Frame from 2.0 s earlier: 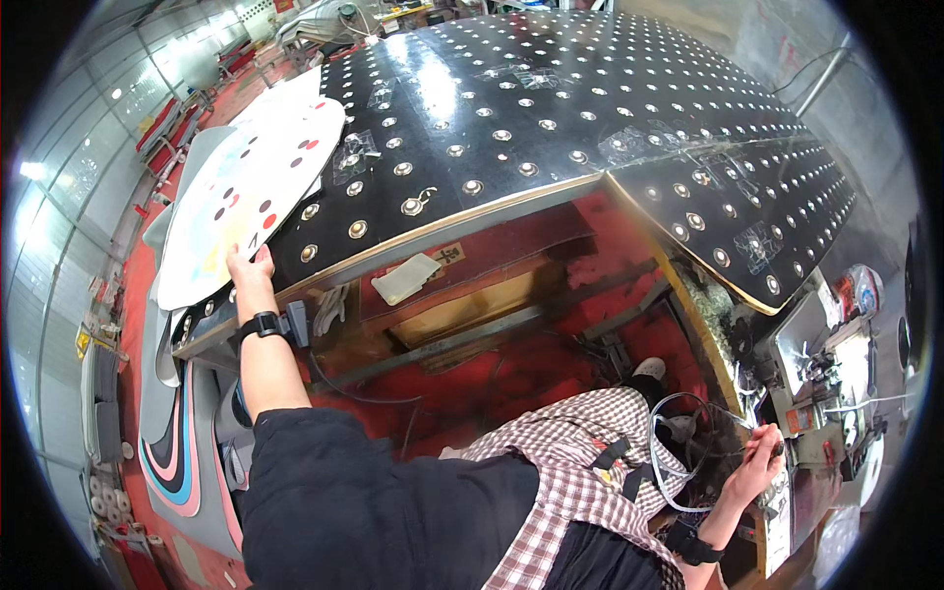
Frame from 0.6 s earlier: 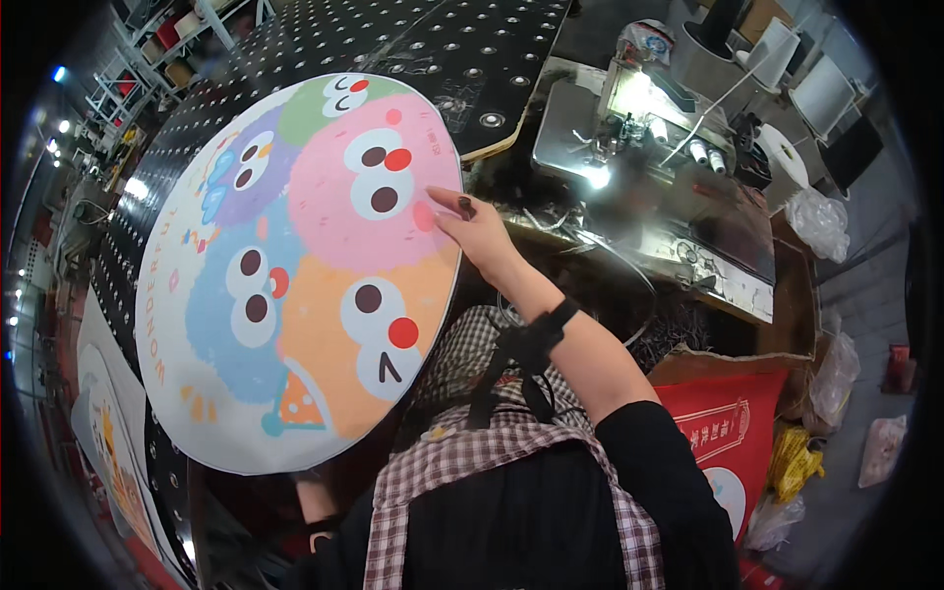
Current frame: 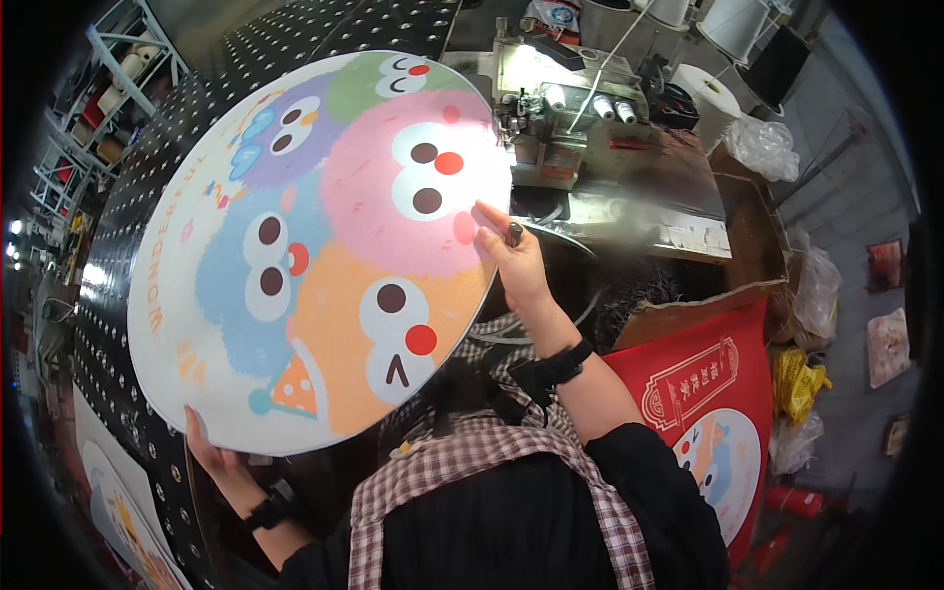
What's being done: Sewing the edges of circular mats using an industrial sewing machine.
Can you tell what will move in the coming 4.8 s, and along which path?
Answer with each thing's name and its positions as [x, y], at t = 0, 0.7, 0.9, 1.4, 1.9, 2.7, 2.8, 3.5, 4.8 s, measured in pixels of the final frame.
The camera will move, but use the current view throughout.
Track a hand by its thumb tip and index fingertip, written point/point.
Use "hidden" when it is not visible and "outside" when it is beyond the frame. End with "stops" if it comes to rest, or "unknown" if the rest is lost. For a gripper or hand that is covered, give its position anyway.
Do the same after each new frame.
round mat with fuzzy monsters print: [313, 248] [326, 205] [327, 200] [324, 197] [327, 193] [323, 192] [329, 192] stops
small dark thread snips: [513, 233] [474, 258] [457, 273] [448, 283] [488, 244] [501, 230] [486, 248] [492, 239] hidden
long grey edge strip: [578, 280] [578, 280] [578, 280] [578, 280] [578, 280] [578, 280] [578, 280] [578, 280] [587, 245]
left hand: [187, 404]/[199, 384] [195, 345]/[207, 331] [212, 346]/[222, 330] [279, 357]/[280, 339] [265, 367]/[269, 355] [276, 371]/[282, 372] [302, 368]/[311, 370] [270, 369]/[274, 367] [260, 368]/[265, 368]
right hand: [483, 232]/[479, 205] [442, 267]/[452, 218] [430, 283]/[438, 232] [422, 295]/[424, 248] [463, 249]/[476, 208] [476, 237]/[486, 202] [466, 254]/[477, 213] [469, 244]/[481, 201] [615, 256]/[610, 244]

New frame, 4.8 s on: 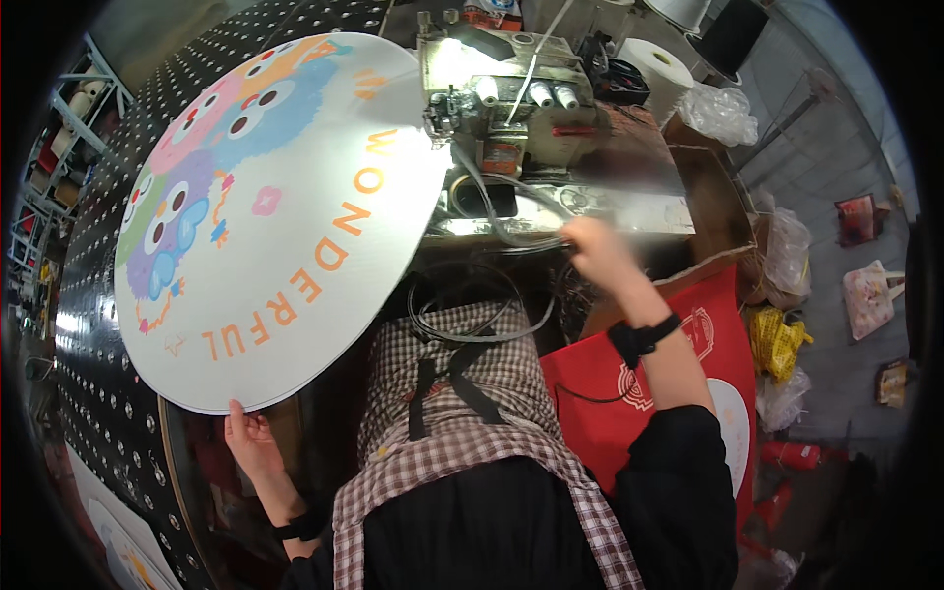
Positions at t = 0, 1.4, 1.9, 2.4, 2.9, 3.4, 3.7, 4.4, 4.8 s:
small dark thread snips: hidden [404, 277] [397, 310] [431, 259] [417, 278] [403, 297] [433, 242] [394, 325] [426, 265]
long grey edge strip: [538, 243] [578, 272] [578, 272] [578, 272] [466, 280] [486, 257] stops
left hand: [230, 404]/[235, 403] [217, 396]/[230, 380] [254, 404]/[260, 403] [216, 409]/[223, 403] [284, 390]/[289, 383] [358, 345]/[368, 340] [224, 396]/[236, 371] [269, 407]/[276, 404] [177, 426]/[196, 393]
right hand: [571, 247]/[565, 235] [383, 292]/[376, 256] [376, 322]/[376, 270] [407, 271]/[415, 227] [481, 314]/[480, 278] [378, 309]/[371, 267] [411, 257]/[400, 225] [372, 343]/[363, 287] [404, 282]/[389, 249]

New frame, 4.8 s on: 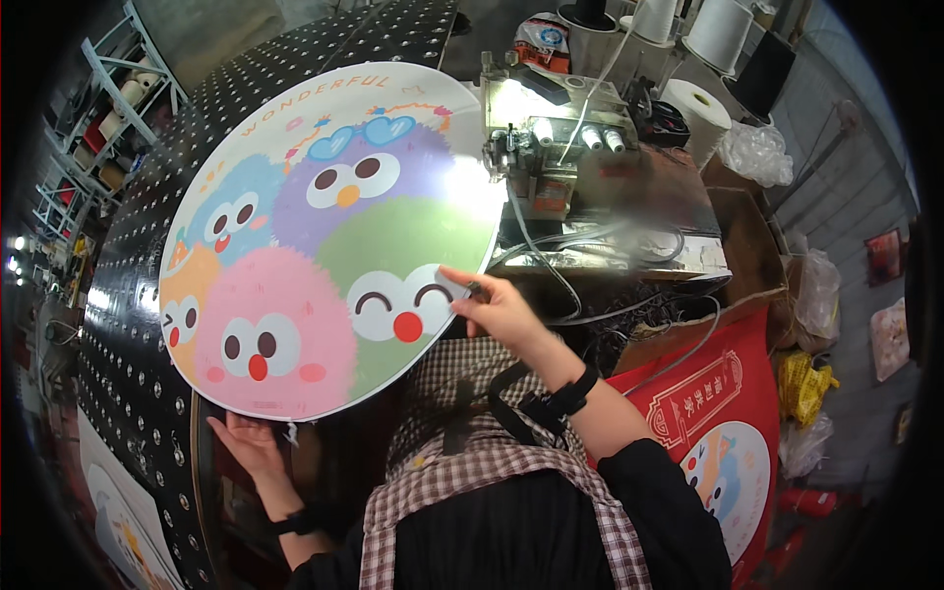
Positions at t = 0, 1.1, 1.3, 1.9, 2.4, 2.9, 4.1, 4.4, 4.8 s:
round mat with fuzzy monsters print: [327, 236] [331, 232] [328, 229] [325, 225] [325, 226] [324, 223] [315, 206] [303, 193] [309, 186]
small dark thread snips: [476, 292] [411, 354] [437, 316] [487, 242] [473, 268] [480, 250] [468, 199] [439, 227] [463, 209]
left hand: [209, 418]/[232, 390] [334, 390]/[342, 396] [283, 387]/[294, 373] [305, 383]/[311, 379] [324, 376]/[329, 372] [338, 366]/[342, 363] [269, 333]/[268, 318] [198, 327]/[195, 319] [400, 242]/[396, 196]
right hand: [455, 306]/[443, 274] [394, 366]/[378, 327] [415, 325]/[406, 291] [465, 250]/[461, 217] [450, 280]/[457, 231] [456, 260]/[465, 219] [445, 204]/[446, 179] [424, 235]/[430, 218] [471, 193]/[452, 191]

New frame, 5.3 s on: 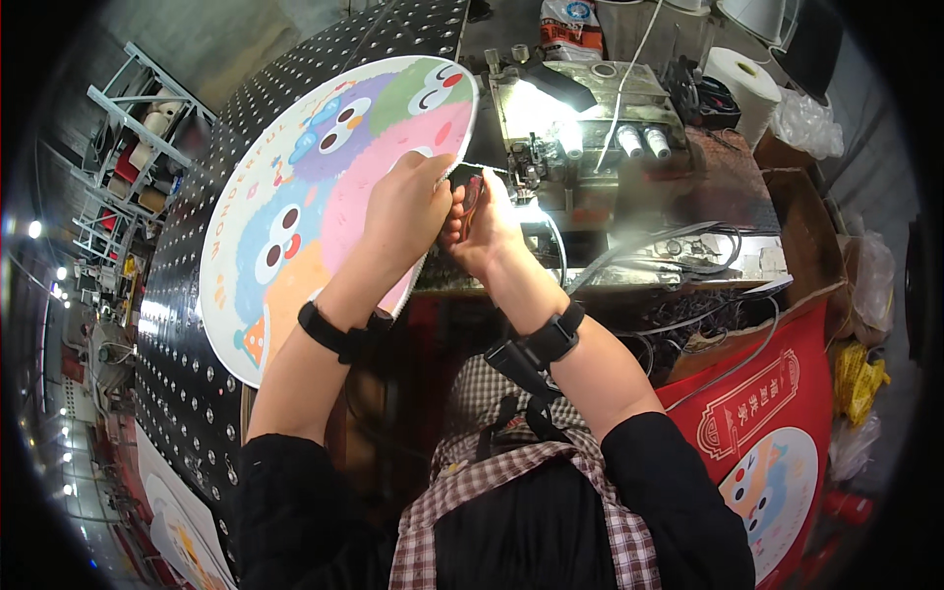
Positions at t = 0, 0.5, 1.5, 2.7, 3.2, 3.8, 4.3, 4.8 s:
round mat with fuzzy monsters print: [327, 206] [331, 202] [274, 290] [603, 375] [839, 438] hidden hidden hidden
round mat with jungle animals print: [183, 540] [183, 540] [183, 540] [183, 540] [183, 540] [183, 540] [199, 556] [201, 560]
small dark thread snips: [470, 204] [466, 201] [460, 230] hidden hidden hidden hidden hidden
left hand: [444, 187]/[450, 160] [443, 187]/[456, 168] [365, 342]/[371, 300] [258, 484]/[236, 434] [460, 339]/[472, 268] [212, 480]/[216, 472] [226, 573]/[235, 565] [224, 574]/[226, 575]
right hand: [490, 170]/[463, 196] [476, 177]/[463, 194] [462, 245]/[465, 213] [859, 457]/[864, 414] [735, 539]/[744, 547] [768, 267]/[775, 266] [667, 235]/[661, 214] [632, 237]/[628, 220]

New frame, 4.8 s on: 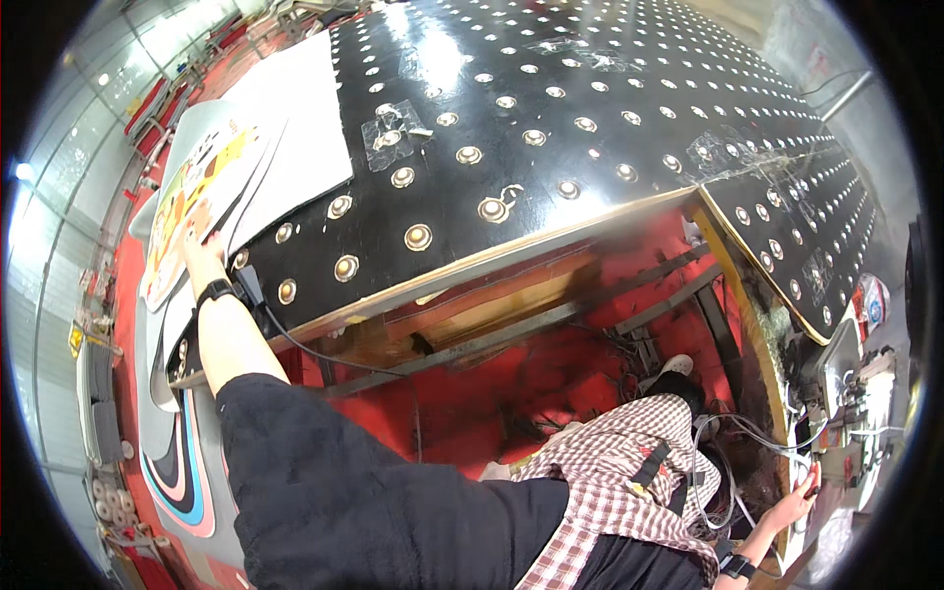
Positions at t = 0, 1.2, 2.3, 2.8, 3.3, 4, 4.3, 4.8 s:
round mat with jungle animals print: [204, 192] [868, 394] [872, 397] [882, 420] [874, 403] stops
small dark thread snips: hidden [788, 466] [801, 428] [799, 435] [784, 432] stops
left hand: [200, 226]/[200, 227] [689, 284]/[693, 260] [682, 296]/[682, 274] [691, 281]/[692, 261] [690, 297]/[692, 277] [697, 310]/[696, 308] [697, 287]/[694, 290] [702, 303]/[698, 304]
right hand: [813, 478]/[816, 468] [789, 454]/[802, 435] [799, 412]/[806, 397] [800, 418]/[805, 400] [780, 417]/[795, 401] [781, 417]/[798, 403] [783, 417]/[796, 403] [785, 422]/[804, 410]

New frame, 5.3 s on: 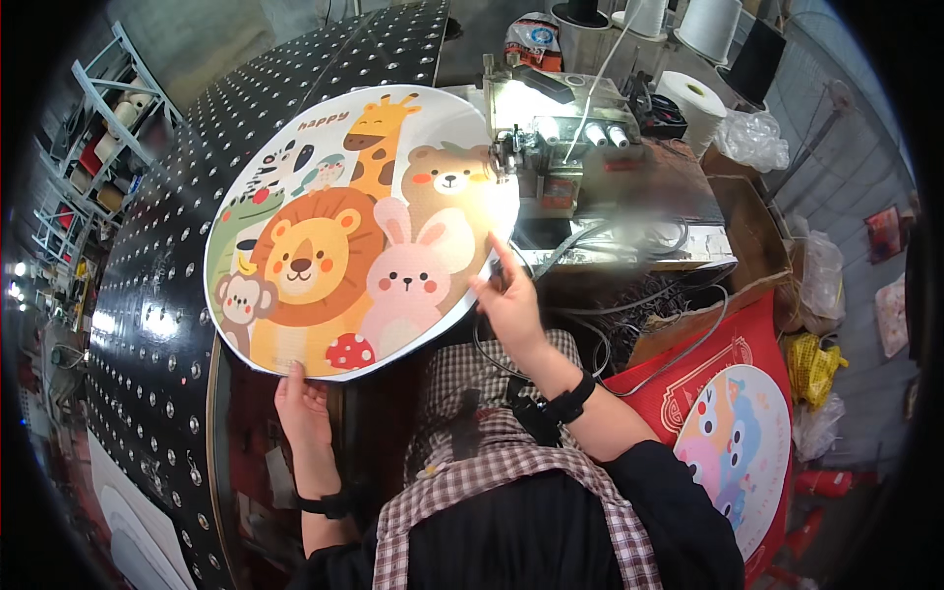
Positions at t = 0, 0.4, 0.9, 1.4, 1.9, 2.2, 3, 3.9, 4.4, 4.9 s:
small dark thread snips: [499, 276] [482, 284] [467, 296] [549, 279] [490, 313] [442, 340] [495, 275] [501, 265] [527, 301] [452, 297]
long grey edge strip: [552, 258] [552, 258] [552, 258] [549, 261] [607, 256] [579, 277] stops
left hand: [291, 363]/[299, 360] [301, 360]/[306, 355] [322, 365]/[328, 363] [248, 352]/[259, 342] [313, 369]/[315, 363] [365, 358]/[371, 353] [298, 355]/[308, 350] [270, 355]/[286, 338] [315, 355]/[320, 358] [362, 342]/[369, 336]
right hand: [469, 283]/[485, 239] [458, 288]/[477, 242] [445, 302]/[459, 252] [550, 278]/[551, 274] [612, 296]/[613, 272] [424, 346]/[418, 300] [475, 283]/[475, 251] [481, 274]/[486, 241] [500, 296]/[494, 283] [430, 304]/[425, 275]

